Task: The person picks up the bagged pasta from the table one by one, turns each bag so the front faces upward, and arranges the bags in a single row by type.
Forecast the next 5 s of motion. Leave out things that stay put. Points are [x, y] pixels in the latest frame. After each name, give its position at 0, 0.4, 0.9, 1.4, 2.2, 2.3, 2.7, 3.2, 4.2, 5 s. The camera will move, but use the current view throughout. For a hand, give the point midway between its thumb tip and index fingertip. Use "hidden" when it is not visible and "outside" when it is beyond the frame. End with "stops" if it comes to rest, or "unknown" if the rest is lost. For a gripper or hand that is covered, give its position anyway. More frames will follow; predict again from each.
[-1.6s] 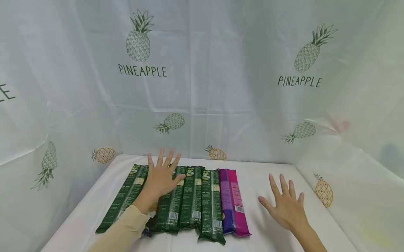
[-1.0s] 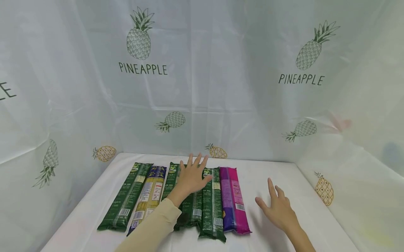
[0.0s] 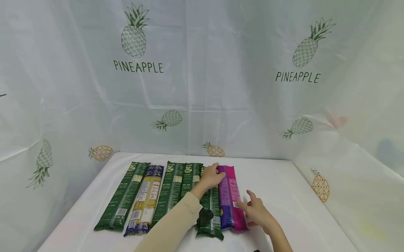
pink and purple pasta bag: [230, 198] [230, 198] [231, 197] [233, 197] [234, 196] [233, 194] [222, 187] [214, 183] stops
left hand: [222, 169] [222, 173] [226, 176] [231, 175] [229, 174] [229, 172] [218, 163] [210, 156] [215, 161] [214, 160]
right hand: [243, 199] [238, 206] [238, 209] [240, 210] [240, 206] [240, 205] [229, 198] [224, 189] [222, 193] [221, 191]

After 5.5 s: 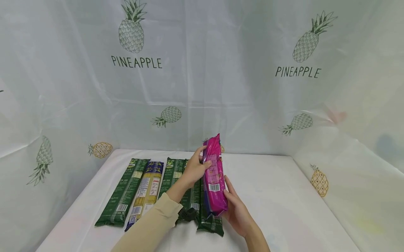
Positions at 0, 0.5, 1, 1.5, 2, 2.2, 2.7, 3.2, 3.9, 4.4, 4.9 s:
pink and purple pasta bag: [214, 175] [214, 176] [217, 174] [216, 175] [214, 175] [213, 177] [214, 178] [215, 180] [215, 180] [214, 181] [214, 184]

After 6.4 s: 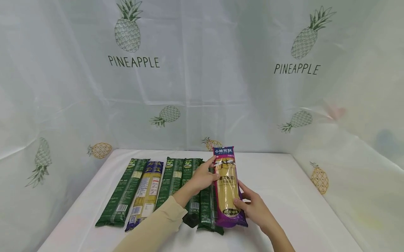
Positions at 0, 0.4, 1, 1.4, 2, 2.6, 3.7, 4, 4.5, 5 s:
pink and purple pasta bag: [227, 186] [244, 189] [263, 192] [266, 193] stops
left hand: [220, 166] [234, 169] [254, 176] [258, 178] [259, 179] [260, 178] [257, 180] [250, 180] [200, 169] [150, 165]
right hand: [236, 192] [255, 195] [275, 197] [278, 197] [279, 200] [280, 199] [280, 205] [274, 205] [243, 206] [189, 199]

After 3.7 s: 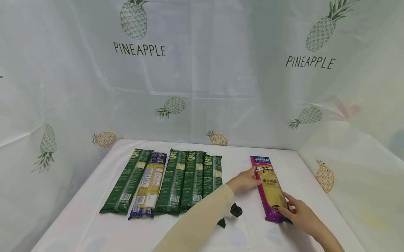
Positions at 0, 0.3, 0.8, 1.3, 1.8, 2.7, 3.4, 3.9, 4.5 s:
blue and yellow pasta bag: [150, 185] [150, 185] [150, 185] [150, 185] [150, 185] [149, 184] [151, 182] [159, 167] [196, 163]
left hand: [261, 176] [254, 176] [204, 163] [154, 157] [147, 159] [150, 163] [152, 161] [161, 143] [191, 135]
right hand: [284, 203] [278, 202] [246, 202] [192, 192] [156, 191] [143, 201] [147, 198] [157, 186] [203, 169]

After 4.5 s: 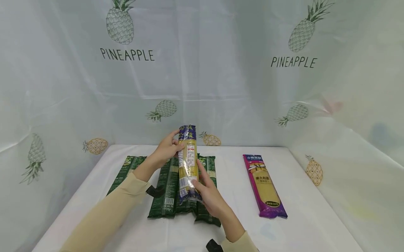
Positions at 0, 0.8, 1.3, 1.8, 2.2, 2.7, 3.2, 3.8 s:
left hand: [182, 137] [192, 143] [193, 145] [190, 144] [189, 145] [190, 146] [192, 145] [188, 145]
right hand: [195, 170] [197, 175] [196, 177] [202, 174] [200, 176] stops

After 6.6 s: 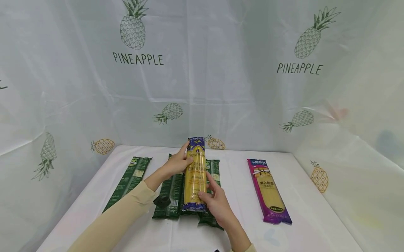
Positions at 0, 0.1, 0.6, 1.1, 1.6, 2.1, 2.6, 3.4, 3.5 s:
blue and yellow pasta bag: [195, 174] [195, 174] [198, 175] [209, 180] [232, 186] [245, 189] stops
left hand: [191, 149] [191, 150] [192, 152] [203, 157] [225, 163] [236, 168] [239, 171] stops
right hand: [203, 183] [203, 182] [204, 183] [216, 188] [241, 193] [254, 196] [256, 197] stops

